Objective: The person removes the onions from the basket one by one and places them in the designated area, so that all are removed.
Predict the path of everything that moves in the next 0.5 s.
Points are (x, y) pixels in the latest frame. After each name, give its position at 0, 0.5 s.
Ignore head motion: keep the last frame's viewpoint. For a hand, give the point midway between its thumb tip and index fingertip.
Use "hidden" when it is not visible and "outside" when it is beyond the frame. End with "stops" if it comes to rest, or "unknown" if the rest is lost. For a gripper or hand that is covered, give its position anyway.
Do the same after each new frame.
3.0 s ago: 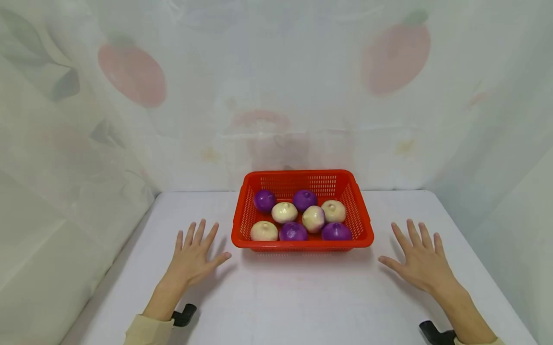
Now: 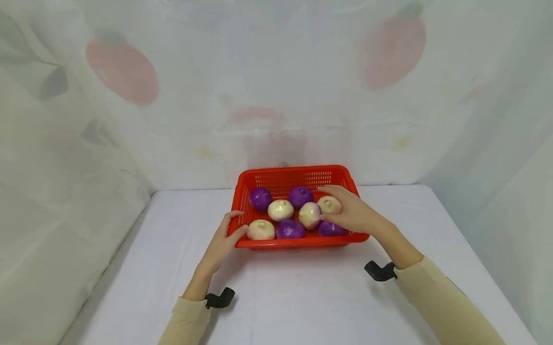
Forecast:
right hand: (315, 204) (302, 206)

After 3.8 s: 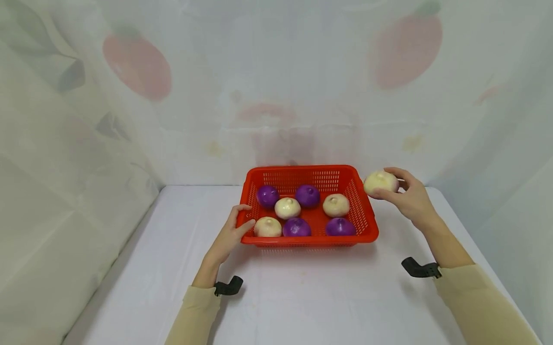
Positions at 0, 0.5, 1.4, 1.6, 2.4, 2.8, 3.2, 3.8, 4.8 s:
white onion with purple patch: (381, 185) (383, 191) (377, 201) stops
right hand: (376, 179) (380, 185) (370, 200) (371, 201) (381, 184) (377, 178) (362, 179) (334, 187) (297, 211)

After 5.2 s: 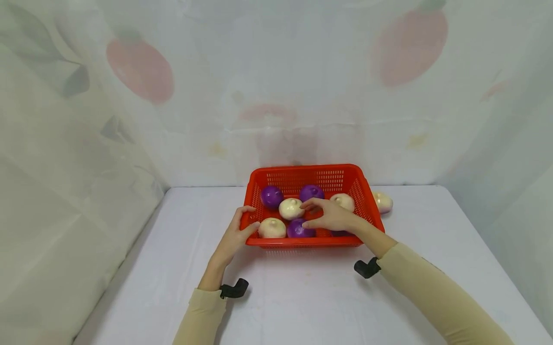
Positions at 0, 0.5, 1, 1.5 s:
right hand: (296, 217) (292, 225) (290, 227) (296, 219)

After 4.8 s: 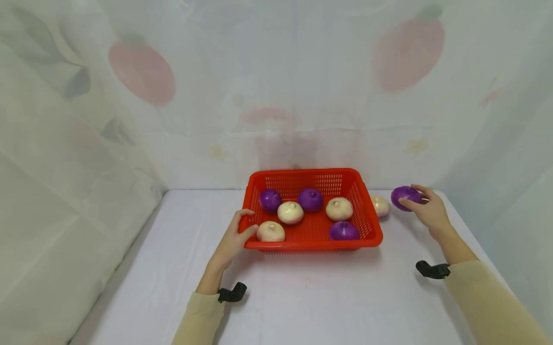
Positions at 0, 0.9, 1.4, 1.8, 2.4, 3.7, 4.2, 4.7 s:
right hand: (403, 192) (404, 199) (406, 186) (401, 178) (377, 181) (337, 222) (334, 230) (323, 229)

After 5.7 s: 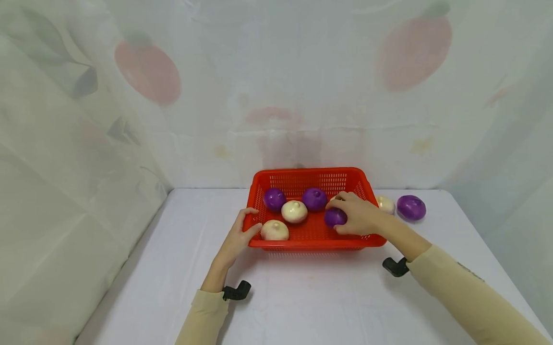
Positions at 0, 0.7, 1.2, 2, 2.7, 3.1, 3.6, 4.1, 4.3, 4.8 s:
purple onion: (338, 218) (358, 206) (381, 207) (397, 217) (394, 228) stops
right hand: (325, 221) (349, 210) (371, 209) (387, 218) (380, 228) (386, 222) (384, 205) (371, 193) (362, 193) (341, 198)

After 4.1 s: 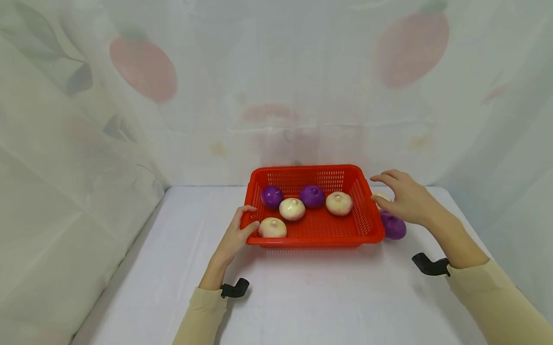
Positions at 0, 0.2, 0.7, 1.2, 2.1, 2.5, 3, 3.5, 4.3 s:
cream white onion: (339, 203) (339, 203) (339, 203) (338, 204) (337, 204) (336, 207) (335, 204) (335, 207) (360, 199)
right hand: (369, 191) (360, 190) (339, 196) (329, 205) (325, 208) (323, 210) (323, 209) (325, 212) (353, 204)

